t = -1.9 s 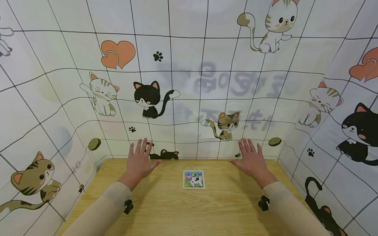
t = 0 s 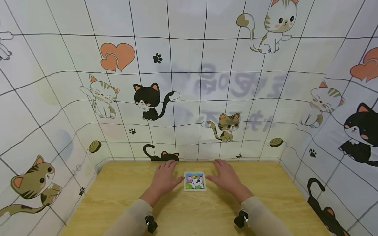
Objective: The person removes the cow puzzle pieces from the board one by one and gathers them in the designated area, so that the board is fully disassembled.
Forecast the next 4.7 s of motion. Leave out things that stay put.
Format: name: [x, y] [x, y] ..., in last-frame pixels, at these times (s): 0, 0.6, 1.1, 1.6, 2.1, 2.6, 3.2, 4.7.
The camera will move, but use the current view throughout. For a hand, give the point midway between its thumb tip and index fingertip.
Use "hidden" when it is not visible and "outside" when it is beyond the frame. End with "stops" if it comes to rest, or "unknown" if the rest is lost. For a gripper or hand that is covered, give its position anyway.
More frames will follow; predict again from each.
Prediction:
left hand: [183, 169] [189, 176] [191, 177] stops
right hand: [212, 169] [205, 174] [198, 176] [194, 176] [190, 176] stops

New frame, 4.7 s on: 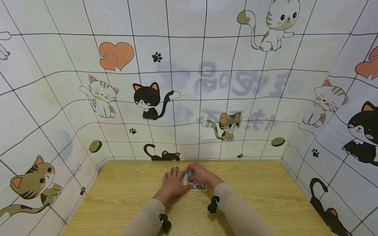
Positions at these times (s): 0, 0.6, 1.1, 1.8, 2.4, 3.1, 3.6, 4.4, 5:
blue and pink corner puzzle piece: [190, 174] [190, 175] [190, 174] [190, 174] [191, 174] [194, 174] [200, 173] [211, 169] [219, 168]
right hand: [189, 177] [190, 176] [189, 176] [190, 175] [192, 175] [195, 176] [202, 173] [214, 170] [221, 168]

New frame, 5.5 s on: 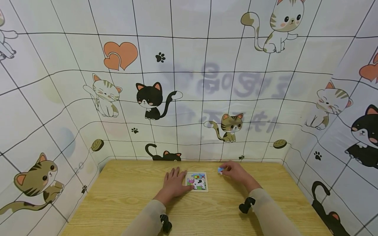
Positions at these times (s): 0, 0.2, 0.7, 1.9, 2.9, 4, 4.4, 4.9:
right hand: [223, 171] [222, 172] [223, 172] [224, 172] [198, 176] [195, 178] stops

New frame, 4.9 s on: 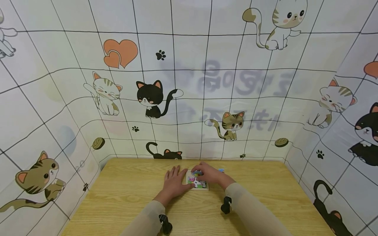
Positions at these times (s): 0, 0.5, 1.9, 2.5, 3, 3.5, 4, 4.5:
blue and yellow edge puzzle piece: [197, 173] [198, 173] [200, 173] [204, 173] [209, 172] [218, 170] [226, 168] [230, 168]
right hand: [196, 176] [197, 175] [199, 176] [204, 173] [212, 173] [220, 170] [227, 169] [232, 169]

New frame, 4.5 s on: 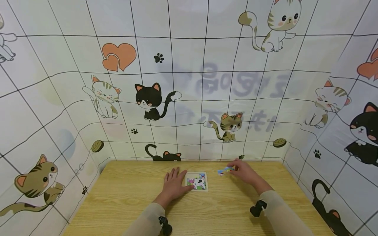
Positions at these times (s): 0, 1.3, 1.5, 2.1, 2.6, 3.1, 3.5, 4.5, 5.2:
right hand: [231, 169] [232, 172] [231, 172] [232, 173] [231, 170] [220, 173] [210, 176] [202, 179] [202, 179]

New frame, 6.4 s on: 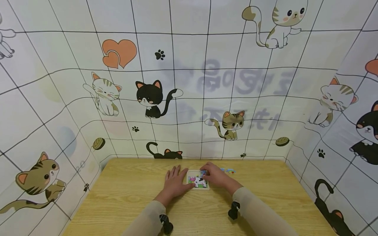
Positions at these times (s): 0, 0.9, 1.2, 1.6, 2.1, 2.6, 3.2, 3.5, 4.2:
blue corner puzzle piece: [204, 172] [205, 173] [205, 172] [206, 172] [210, 172] [215, 171] [222, 169] [225, 168] [235, 168]
right hand: [203, 174] [205, 174] [205, 175] [206, 174] [210, 174] [215, 172] [222, 170] [225, 170] [235, 170]

